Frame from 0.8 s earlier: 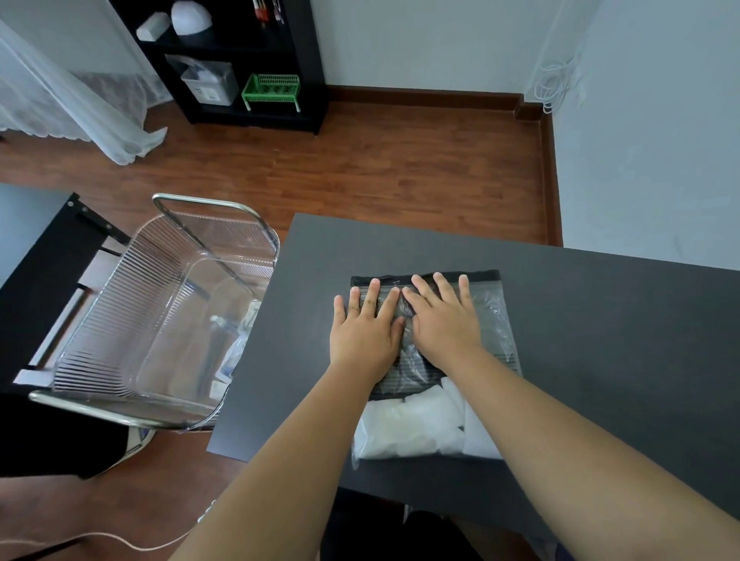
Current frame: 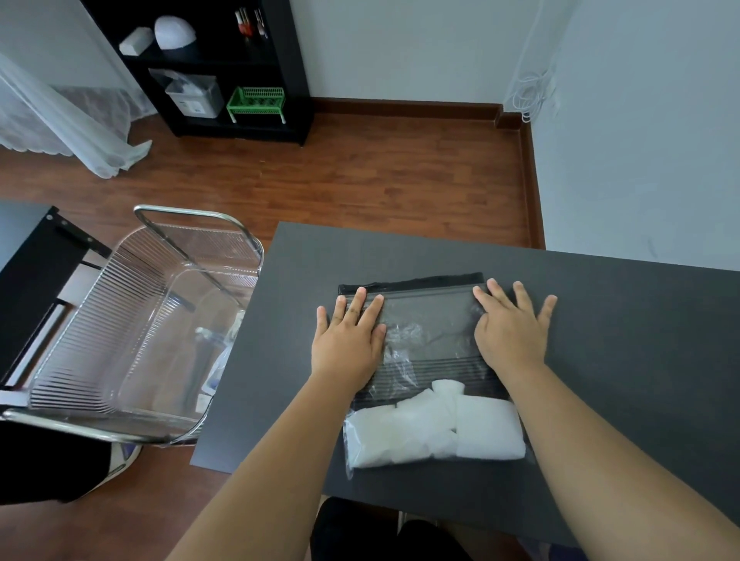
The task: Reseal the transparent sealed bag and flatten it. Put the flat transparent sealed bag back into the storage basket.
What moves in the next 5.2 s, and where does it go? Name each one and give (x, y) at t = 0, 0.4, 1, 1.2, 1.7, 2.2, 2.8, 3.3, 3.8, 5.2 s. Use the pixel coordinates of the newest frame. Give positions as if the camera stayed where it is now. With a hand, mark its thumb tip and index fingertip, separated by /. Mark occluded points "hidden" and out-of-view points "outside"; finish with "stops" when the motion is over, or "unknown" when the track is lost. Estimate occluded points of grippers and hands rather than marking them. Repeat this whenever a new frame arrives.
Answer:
clear zip bag with white pads: (425, 368) (421, 368) (418, 366) (419, 365) (418, 362) (415, 369) (416, 372) (367, 355) (210, 325) (198, 336)
left hand: (379, 322)/(377, 293) (391, 314)/(378, 290) (399, 319)/(390, 289) (374, 314)/(370, 289) (357, 310)/(345, 287) (374, 340)/(367, 306) (339, 404)/(320, 399) (277, 376)/(282, 390) (115, 330)/(119, 340) (161, 356)/(169, 348)
right hand: (489, 314)/(478, 290) (439, 315)/(440, 287) (443, 320)/(440, 289) (446, 321)/(443, 289) (434, 319)/(440, 282) (448, 328)/(453, 295) (481, 393)/(502, 363) (422, 371)/(422, 373) (270, 335)/(263, 321) (188, 389)/(202, 354)

